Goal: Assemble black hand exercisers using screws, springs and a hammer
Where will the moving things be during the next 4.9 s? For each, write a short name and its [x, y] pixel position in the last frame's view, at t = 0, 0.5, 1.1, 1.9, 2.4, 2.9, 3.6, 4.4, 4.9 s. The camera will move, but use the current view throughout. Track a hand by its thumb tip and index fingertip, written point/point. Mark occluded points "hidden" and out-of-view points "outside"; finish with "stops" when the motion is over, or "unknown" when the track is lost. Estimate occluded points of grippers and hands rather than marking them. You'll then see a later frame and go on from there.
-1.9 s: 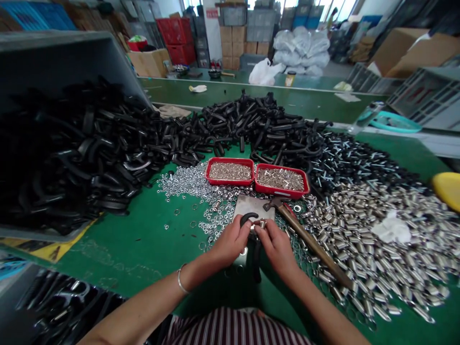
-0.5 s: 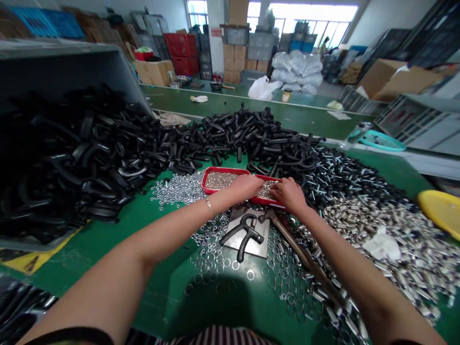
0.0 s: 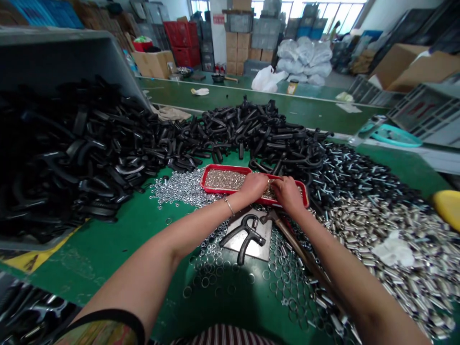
wooden-handled claw hammer: [299, 250] [299, 250] [299, 250] [299, 250] [299, 250] [301, 261] [304, 255] [353, 258] [353, 258]
left hand: [267, 184]/[264, 184] [229, 212]/[232, 213] [248, 224]/[244, 227] [255, 241]/[252, 233] [253, 247]/[252, 230] [242, 247]/[250, 231] [246, 244]/[252, 229] [216, 178]/[216, 180] [217, 170]/[219, 170]
right hand: [275, 185]/[271, 186] [289, 204]/[285, 202] [268, 240]/[265, 243] [265, 217]/[263, 219] [260, 217]/[259, 217] [279, 225]/[285, 223] [294, 246]/[298, 246] [241, 183]/[243, 185] [239, 175]/[238, 176]

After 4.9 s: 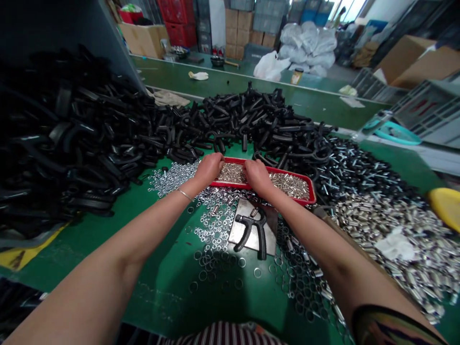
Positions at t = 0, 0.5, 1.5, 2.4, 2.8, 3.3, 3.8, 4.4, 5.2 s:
wooden-handled claw hammer: [356, 249] [356, 249] [356, 249] [333, 244] [307, 239] [309, 264] [306, 270] [305, 269] [313, 259]
left hand: [222, 163]/[224, 162] [232, 194]/[234, 194] [259, 207]/[258, 209] [247, 204]/[246, 206] [240, 199]/[241, 201] [244, 212]/[248, 213] [249, 210]/[247, 213] [256, 222]/[252, 223] [255, 239]/[248, 221]
right hand: [245, 168]/[244, 170] [261, 224]/[260, 225] [303, 228]/[298, 220] [325, 245]/[322, 221] [294, 236]/[283, 214] [305, 258]/[307, 235] [304, 260]/[302, 240] [301, 257]/[299, 239] [304, 263]/[293, 239]

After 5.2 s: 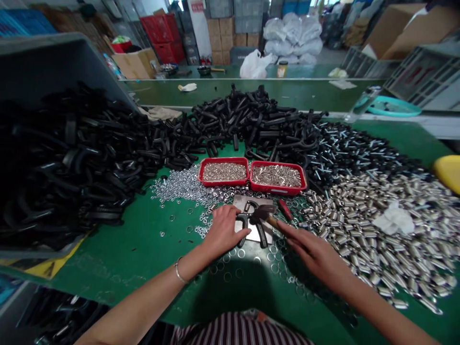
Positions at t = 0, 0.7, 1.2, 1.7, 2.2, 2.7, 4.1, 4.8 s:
wooden-handled claw hammer: [299, 239] [280, 214] [355, 227] [375, 238] stops
black hand exerciser: [251, 222] [250, 221] [178, 230] [136, 246] stops
silver coil spring: hidden hidden hidden hidden [275, 217] [259, 229] [258, 220] [260, 223]
left hand: [250, 229]/[241, 213] [247, 226]/[240, 214] [178, 225]/[173, 222] [201, 221]/[202, 219] [202, 214]/[201, 210] [210, 214]/[211, 211] [255, 218]/[256, 215] [169, 160]/[168, 164]
right hand: [293, 244]/[281, 223] [279, 212]/[269, 193] [349, 210]/[346, 197] [285, 235]/[288, 236] [276, 220]/[276, 217] [263, 228]/[262, 225] [265, 218]/[262, 214] [260, 225]/[260, 220]

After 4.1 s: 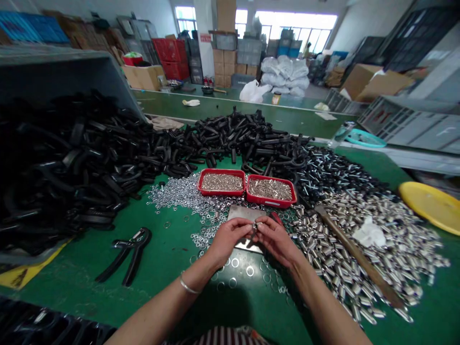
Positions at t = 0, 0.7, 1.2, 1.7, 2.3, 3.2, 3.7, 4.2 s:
black exerciser handle with spring mount: hidden hidden [185, 171] [202, 191] [229, 221] [241, 224] stops
silver coil spring: [254, 228] [257, 231] [266, 226] [260, 229] [226, 200] [240, 210] [244, 210] [240, 206]
left hand: [252, 226]/[252, 224] [171, 168]/[169, 171] [192, 178]/[186, 168] unknown
right hand: [260, 226]/[257, 222] [256, 233]/[255, 228] [266, 226]/[266, 223] [262, 231]/[262, 227] [265, 258]/[267, 260] [256, 220]/[253, 221] [257, 229]/[252, 218] [317, 192]/[318, 189]

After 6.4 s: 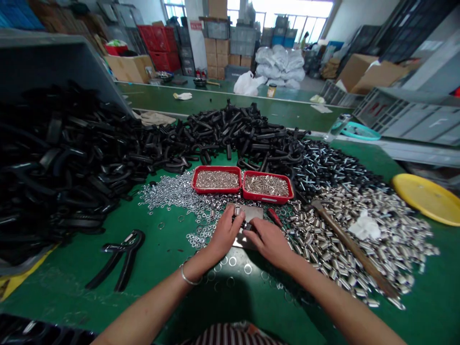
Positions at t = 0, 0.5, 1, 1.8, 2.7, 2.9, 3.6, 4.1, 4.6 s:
wooden-handled claw hammer: [350, 245] [350, 245] [350, 245] [344, 238] [289, 242] [296, 241] [293, 245] stops
black exerciser handle with spring mount: [241, 230] [244, 234] [235, 223] [237, 223] [237, 227] [236, 222] [244, 244] [245, 242] [253, 253]
curved black exerciser handle: hidden hidden hidden hidden hidden hidden hidden [204, 153] [199, 173]
silver coil spring: [237, 212] [248, 215] [251, 219] [251, 218] [249, 223] [247, 223] [257, 224] [254, 229] [258, 228]
left hand: [242, 214]/[242, 217] [249, 220]/[249, 222] [258, 184]/[258, 187] [241, 212]/[240, 214] [244, 237]/[242, 203] [247, 232]/[240, 204] [191, 156]/[198, 149] [210, 153]/[207, 152] [198, 175]/[206, 160]
right hand: [247, 229]/[249, 239] [248, 234]/[248, 243] [310, 226]/[305, 226] [325, 222]/[328, 224] [275, 235]/[265, 216] [280, 229]/[274, 213] [259, 222]/[250, 231] [251, 229]/[245, 238] [263, 225]/[255, 229]

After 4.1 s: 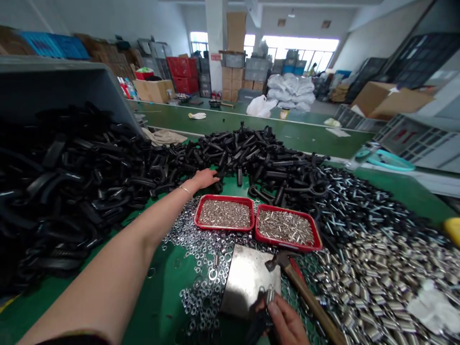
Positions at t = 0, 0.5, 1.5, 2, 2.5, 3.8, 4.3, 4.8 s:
black exerciser handle with spring mount: [259, 321] outside outside outside [253, 315] [254, 312] [254, 310] [253, 308]
curved black exerciser handle: [213, 179] [203, 225] [252, 326] [251, 332] [245, 285] [246, 283] [245, 283] [245, 279]
silver coil spring: [270, 297] [278, 300] [267, 308] [269, 322] [255, 288] [256, 289] [256, 287] hidden
left hand: [219, 179]/[216, 178] [201, 230]/[214, 204] [265, 313]/[264, 326] [265, 338]/[249, 314] [261, 292]/[243, 283] [253, 285]/[251, 284] [256, 279]/[252, 283] [259, 279]/[252, 280]
right hand: [268, 305]/[258, 314] [288, 304]/[273, 304] [274, 315]/[275, 319] [274, 339]/[265, 341] [277, 263]/[275, 257] [283, 227]/[282, 226] [301, 219]/[298, 215] [285, 249]/[283, 251]

